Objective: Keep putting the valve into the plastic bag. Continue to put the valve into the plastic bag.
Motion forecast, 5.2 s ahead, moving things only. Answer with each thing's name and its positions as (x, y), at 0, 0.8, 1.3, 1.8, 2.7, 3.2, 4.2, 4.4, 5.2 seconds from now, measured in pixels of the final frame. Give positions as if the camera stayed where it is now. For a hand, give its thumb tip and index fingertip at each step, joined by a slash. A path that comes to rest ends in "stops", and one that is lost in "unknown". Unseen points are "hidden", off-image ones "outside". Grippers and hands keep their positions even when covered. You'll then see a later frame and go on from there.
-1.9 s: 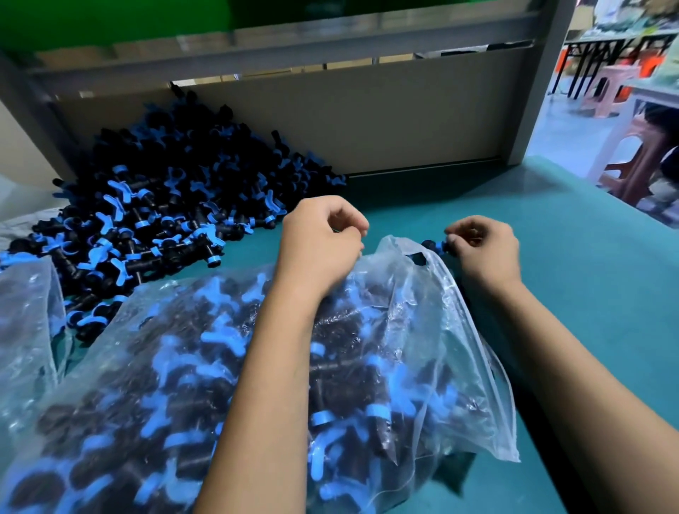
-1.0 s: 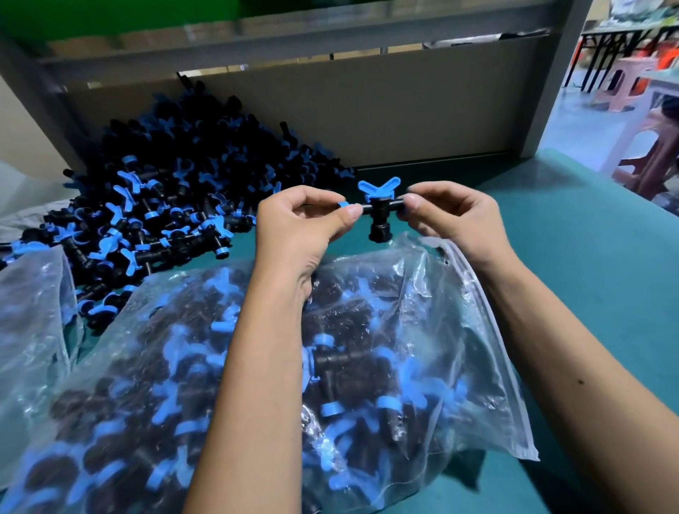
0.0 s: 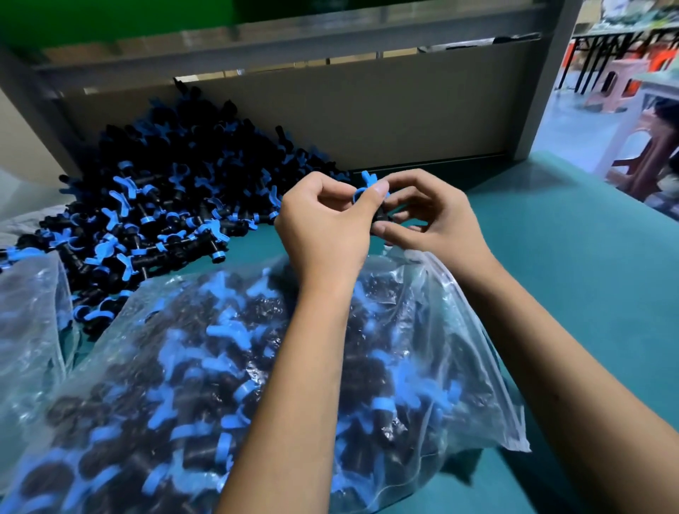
clear zip bag filled with valves: (260, 376) (263, 373) (264, 374) (264, 377) (305, 382) stops
black valve with blue handle: (370, 197) (440, 198) hidden hidden hidden hidden hidden hidden hidden
black valve with blue handle: hidden hidden hidden hidden hidden (225, 255) (385, 208) stops
left hand: (379, 181)/(358, 202) (351, 236)/(374, 240) (372, 215)/(391, 212) (357, 216)/(380, 206) (128, 302)/(142, 295) (142, 295)/(156, 286) (368, 214)/(368, 205) (373, 217)/(366, 203) (357, 214)/(352, 205)
right hand: (377, 231)/(380, 193) (460, 197)/(442, 205) unknown

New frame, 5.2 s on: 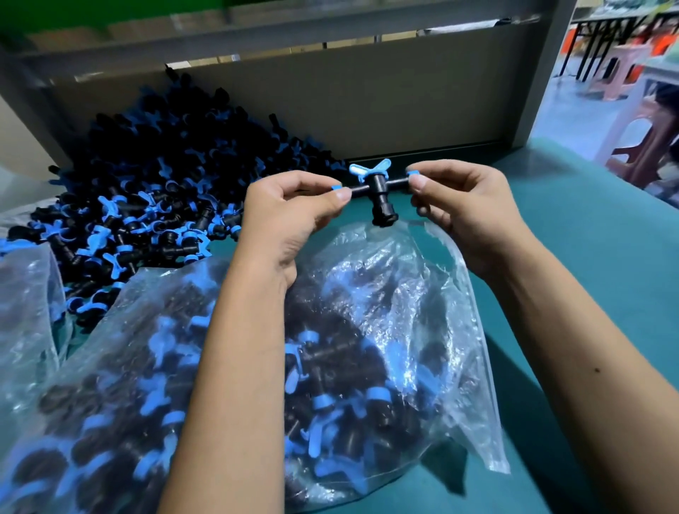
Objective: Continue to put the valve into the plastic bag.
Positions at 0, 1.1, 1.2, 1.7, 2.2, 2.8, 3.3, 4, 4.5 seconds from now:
clear zip bag filled with valves: (292, 371) (281, 369) (279, 369) (257, 365) (257, 368) (283, 370) stops
black valve with blue handle: (379, 191) (422, 191) (407, 225) hidden hidden hidden hidden hidden hidden
black valve with blue handle: hidden hidden hidden hidden hidden hidden hidden (270, 205) (346, 178)
handful of black and blue valves: hidden hidden hidden hidden hidden hidden (182, 223) (313, 221) (326, 199)
left hand: (349, 201)/(344, 191) (330, 211)/(357, 215) (329, 204)/(350, 200) (381, 182)/(409, 178) (352, 194)/(390, 167) (145, 251)/(163, 243) (126, 254)/(136, 245) (158, 242)/(168, 226) (322, 216)/(318, 157)
right hand: (408, 186)/(407, 178) (433, 201)/(427, 207) (421, 232)/(416, 243) unknown

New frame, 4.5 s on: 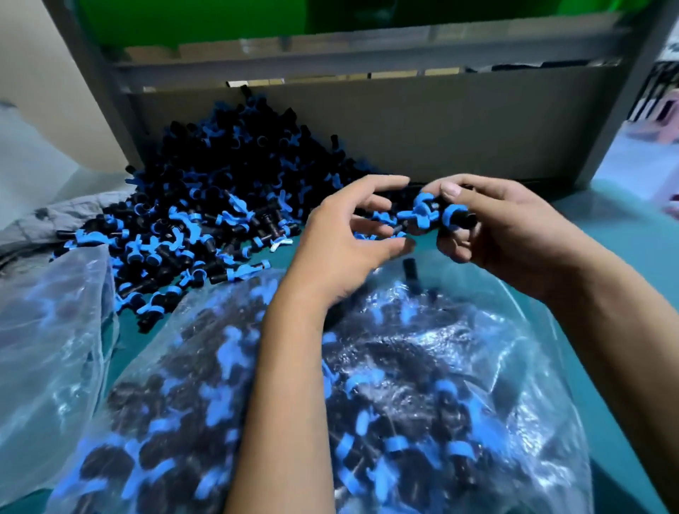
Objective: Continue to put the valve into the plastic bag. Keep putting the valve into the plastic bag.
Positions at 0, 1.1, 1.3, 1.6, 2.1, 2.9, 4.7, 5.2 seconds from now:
clear zip bag filled with valves: (339, 392) (339, 392) (339, 392) (339, 392) (339, 392) (339, 392) (309, 397) (328, 396)
black valve with blue handle: (433, 213) (446, 239) (444, 243) (429, 242) (439, 235) (482, 222) hidden hidden
left hand: (401, 247)/(405, 189) (424, 251)/(416, 240) (429, 257)/(419, 244) (417, 246)/(407, 238) (411, 237)/(401, 231) (501, 215)/(469, 231) (469, 220)/(518, 207) (392, 305)/(421, 305)
right hand: (443, 194)/(426, 202) (461, 229)/(461, 232) (457, 235)/(457, 238) (448, 242)/(452, 237) (461, 237)/(468, 229) (487, 267)/(478, 214) (435, 311)/(438, 307) (510, 207)/(505, 212)

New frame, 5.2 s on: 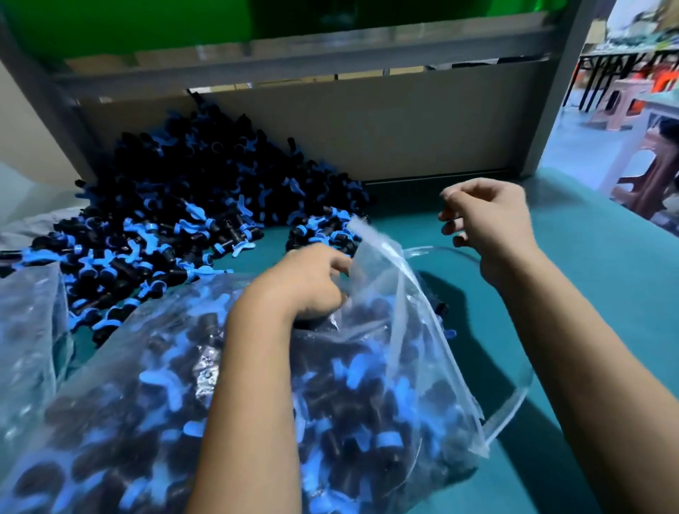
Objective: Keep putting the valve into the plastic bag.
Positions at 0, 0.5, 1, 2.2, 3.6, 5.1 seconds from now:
clear zip bag filled with valves: (292, 392) (301, 396) (301, 396) (301, 396) (270, 400) (269, 391)
black valve with blue handle: hidden hidden (426, 218) (384, 211) (453, 246) hidden
left hand: (343, 297)/(368, 294) (338, 283)/(364, 276) (336, 246)/(351, 244) (370, 217)/(358, 205) (373, 255)/(390, 264) (411, 229)/(412, 231)
right hand: (448, 196)/(442, 201) (340, 250)/(343, 239) (440, 206)/(434, 216) (417, 208)/(418, 201) (459, 233)/(463, 258) (388, 305)/(396, 318)

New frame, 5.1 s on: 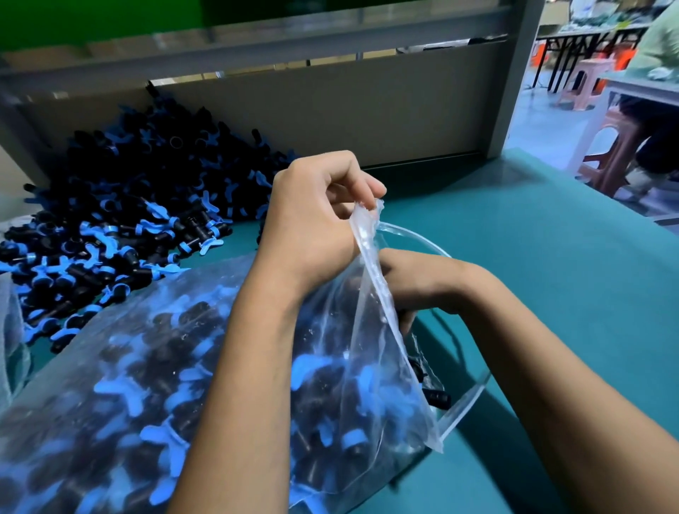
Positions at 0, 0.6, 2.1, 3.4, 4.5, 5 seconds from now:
clear zip bag filled with valves: (239, 387) (245, 389) (267, 394) (267, 394) (228, 395) (221, 394)
black valve with blue handle: hidden hidden (320, 215) (352, 214) (426, 209) hidden
left hand: (366, 214)/(364, 217) (355, 213)/(383, 199) (246, 235)/(268, 236) (334, 214)/(335, 206) (353, 253)/(386, 264) (338, 196)/(353, 195)
right hand: (352, 292)/(363, 305) (340, 281)/(330, 285) (337, 209)/(328, 208) (365, 227)/(361, 204) (430, 215)/(415, 192) (352, 295)/(345, 280)

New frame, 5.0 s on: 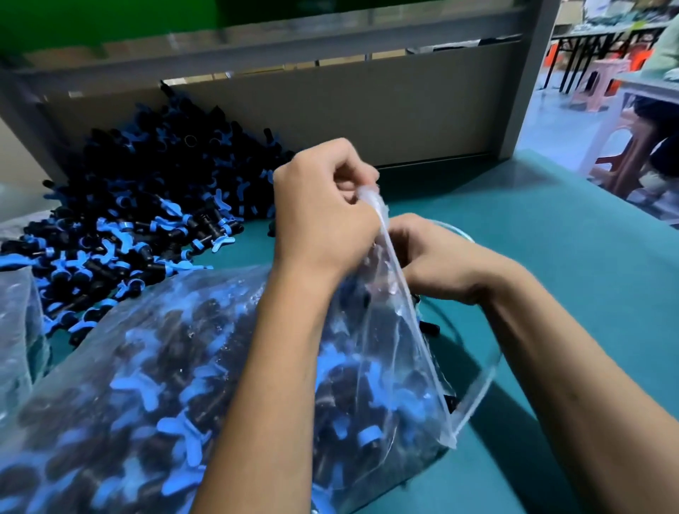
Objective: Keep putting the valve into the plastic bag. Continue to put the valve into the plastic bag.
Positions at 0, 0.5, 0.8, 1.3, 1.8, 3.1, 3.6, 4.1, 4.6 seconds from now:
clear zip bag filled with valves: (239, 387) (231, 390) (255, 388) stops
black valve with blue handle: hidden hidden hidden hidden hidden (374, 186) (355, 210) (358, 201) (367, 198)
left hand: (353, 196)/(369, 195) (367, 204)/(406, 187) (310, 242)/(336, 245) (279, 251)/(299, 257) (277, 262)/(298, 259) (366, 221)/(353, 205) (341, 202)/(325, 188) (334, 208)/(326, 195) (340, 204)/(332, 196)
right hand: (365, 293)/(359, 279) (354, 269)/(334, 259) (448, 191)/(440, 178) (297, 243)/(279, 231) (302, 254)/(302, 230) (383, 196)/(392, 179) (371, 202)/(374, 201) (389, 203)/(390, 189) (397, 198)/(399, 180)

